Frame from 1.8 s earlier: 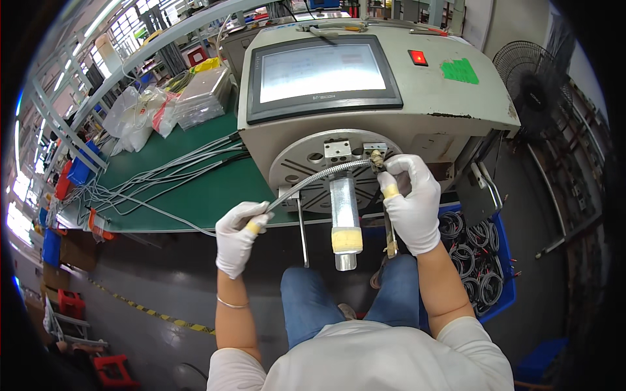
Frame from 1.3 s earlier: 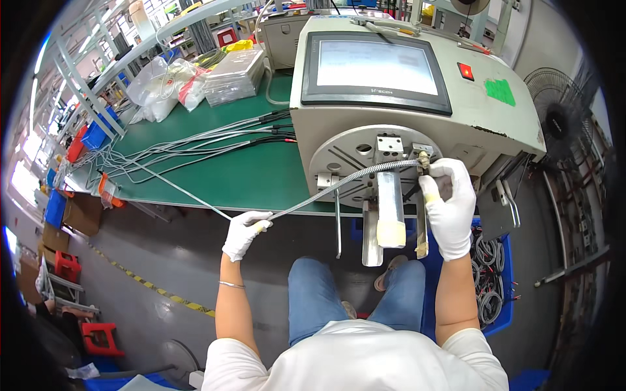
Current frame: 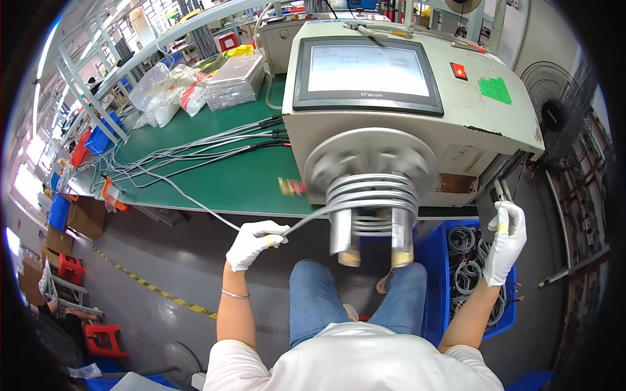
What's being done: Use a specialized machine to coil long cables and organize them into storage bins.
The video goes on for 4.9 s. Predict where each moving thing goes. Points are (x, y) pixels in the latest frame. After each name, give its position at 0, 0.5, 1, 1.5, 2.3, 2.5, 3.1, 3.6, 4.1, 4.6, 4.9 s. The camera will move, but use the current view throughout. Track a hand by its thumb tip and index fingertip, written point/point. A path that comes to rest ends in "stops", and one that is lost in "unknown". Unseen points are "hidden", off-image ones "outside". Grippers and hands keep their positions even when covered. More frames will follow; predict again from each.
grey metal-sheathed cable with red and black leads: (367, 197) (369, 203) (374, 211) (381, 223) (376, 288) (367, 294) (405, 307) (469, 308) (516, 290) (508, 208) (510, 209)
left hand: (281, 240)/(286, 230) (296, 239)/(302, 227) (342, 244)/(319, 183) (350, 226)/(344, 213) (370, 292)/(366, 289) (364, 273)/(364, 268) (391, 287)/(389, 283) (468, 291)/(465, 291) (502, 272)/(510, 247) (499, 176)/(489, 176) (502, 180)/(490, 177)
right hand: (501, 208)/(499, 205) (494, 208)/(492, 205) (444, 217)/(450, 198) (404, 258)/(419, 178) (385, 276)/(388, 267) (371, 296)/(376, 292) (421, 281)/(412, 276) (471, 268)/(472, 269) (530, 227)/(521, 235) (508, 174)/(507, 168) (509, 175)/(506, 168)

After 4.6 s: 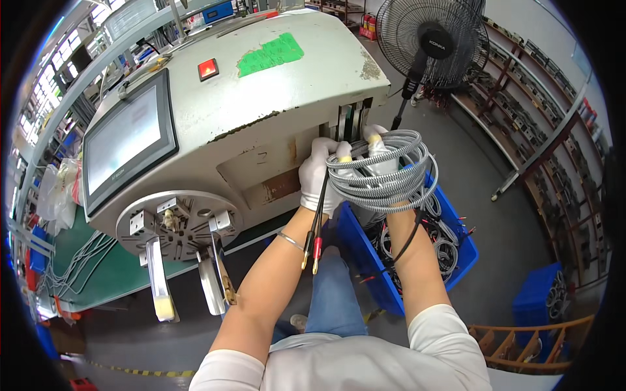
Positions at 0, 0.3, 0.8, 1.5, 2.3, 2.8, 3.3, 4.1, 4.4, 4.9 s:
grey metal-sheathed cable with red and black leads: (381, 172) (384, 173) (392, 276) (314, 275) (292, 303) (289, 299) (277, 299) (282, 301) stops
left hand: (347, 145)/(336, 149) (351, 148)/(338, 151) (349, 241)/(344, 216) (296, 288)/(286, 267) (280, 305)/(274, 288) (277, 306)/(277, 298) (263, 293)/(263, 295) (264, 298)/(257, 282) (270, 303)/(264, 304) (275, 311)/(270, 303)
right hand: (364, 134)/(366, 125) (366, 134)/(366, 125) (404, 203)/(401, 189) (342, 275)/(335, 260) (299, 304)/(295, 294) (305, 283)/(302, 270) (290, 290)/(296, 294) (291, 296)/(296, 294) (287, 301)/(292, 293) (288, 306)/(294, 298)

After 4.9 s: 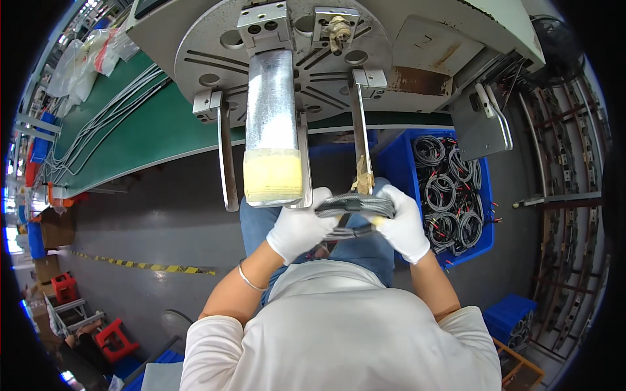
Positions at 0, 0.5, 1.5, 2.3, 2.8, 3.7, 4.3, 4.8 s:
grey metal-sheathed cable with red and black leads: (354, 215) (361, 216) (354, 212) (350, 216) (356, 216) (354, 222) (363, 219) (374, 208)
left hand: (337, 221)/(334, 209) (359, 231)/(345, 222) (350, 215)/(343, 207) (337, 215)/(333, 209) (352, 223)/(344, 204) (358, 240)/(348, 229) (361, 228)/(356, 228) (367, 226)/(359, 220)
right hand: (362, 218)/(369, 211) (374, 202)/(383, 197) (373, 202)/(379, 193) (366, 229)/(373, 227) (357, 224)/(368, 220) (362, 220)/(353, 199) (361, 207)/(360, 190) (387, 206)/(374, 181)

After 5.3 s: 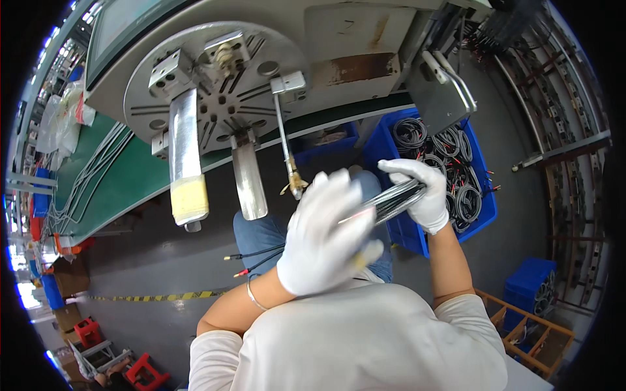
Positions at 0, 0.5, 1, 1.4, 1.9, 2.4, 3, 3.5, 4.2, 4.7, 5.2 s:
grey metal-sheathed cable with red and black leads: (389, 202) (397, 170) (460, 34) (436, 37) (436, 53) (472, 165) (332, 216) (321, 228) (323, 223) (321, 225) (322, 234)
left hand: (371, 249)/(369, 226) (383, 203)/(377, 195) (446, 50)/(444, 62) (420, 39)/(418, 47) (413, 53)/(406, 50) (432, 185)/(415, 162) (308, 226)/(316, 215) (321, 240)/(306, 224) (321, 234)/(314, 213) (317, 226)/(318, 207) (317, 218)/(310, 246)
right hand: (391, 177)/(384, 164) (425, 151)/(421, 133) (495, 41)/(481, 40) (449, 35)/(444, 46) (440, 48)/(436, 51) (505, 165)/(493, 167) (372, 193)/(349, 209) (327, 245)/(327, 212) (335, 229)/(333, 203) (340, 227)/(336, 215) (327, 237)/(332, 223)

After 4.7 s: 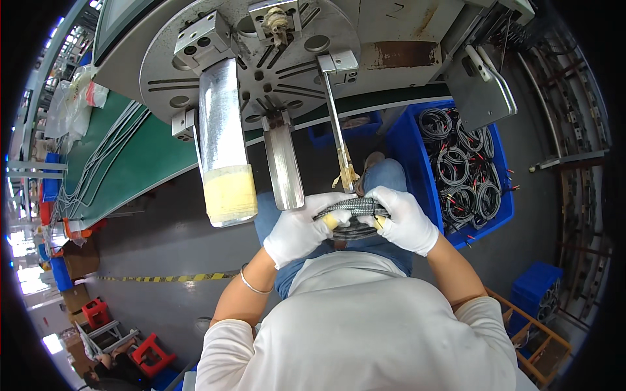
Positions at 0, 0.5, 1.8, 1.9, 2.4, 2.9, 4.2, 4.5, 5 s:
grey metal-sheathed cable with red and black leads: (352, 216) (353, 225) (352, 225) (356, 230) (361, 208) hidden hidden hidden hidden
long grey cable with red and black leads: hidden hidden hidden hidden hidden hidden (129, 190) (89, 164) (198, 35)
left hand: (350, 217)/(350, 197) (350, 209)/(339, 237) (339, 223)/(333, 214) (342, 230)/(333, 224) (345, 194)/(340, 195) (290, 208)/(293, 209) (152, 157)/(151, 154) (94, 154)/(100, 145) (187, 13)/outside
right hand: (371, 219)/(368, 205) (357, 228)/(363, 214) (351, 238)/(363, 226) (355, 244)/(366, 233) (379, 214)/(389, 224) (487, 129)/(493, 128) (421, 209)/(420, 212) (424, 242)/(426, 238) (425, 215)/(423, 217)

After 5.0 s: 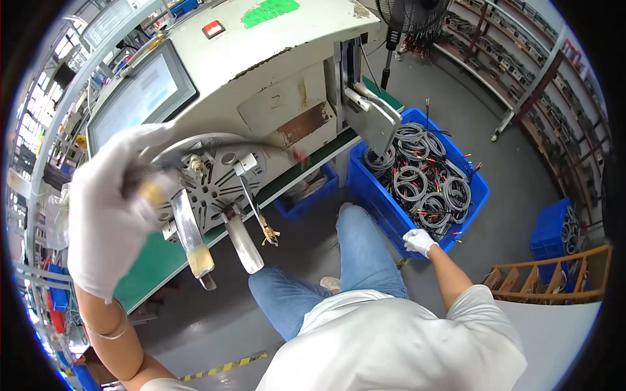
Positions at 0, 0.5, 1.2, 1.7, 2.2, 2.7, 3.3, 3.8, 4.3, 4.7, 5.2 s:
long grey cable with red and black leads: (161, 161) (131, 304) (204, 314) (204, 322) (203, 329) (203, 336) stops
coiled grey cable with red and black leads: (411, 138) (411, 138) (411, 138) (412, 130) (411, 135) (431, 151) (276, 321) (276, 316) (292, 310) (294, 312) (284, 295)
left hand: (156, 180)/(149, 144) (243, 313)/(257, 300) (303, 317)/(300, 317) (297, 323)/(294, 323) (286, 340)/(281, 338) (303, 319)/(288, 309) (292, 309)/(293, 296) (316, 315)/(302, 294) (322, 310)/(316, 295) (329, 314)/(317, 311) (308, 303)/(288, 285)
right hand: (403, 237)/(403, 239) (399, 153)/(389, 152) (377, 218)/(376, 216) (404, 153)/(404, 139) (409, 152)/(407, 149) (437, 169)/(438, 162) (321, 288)/(313, 279) (320, 312)/(313, 300) (327, 306)/(325, 297) (323, 300)/(337, 306) (341, 255)/(346, 276)

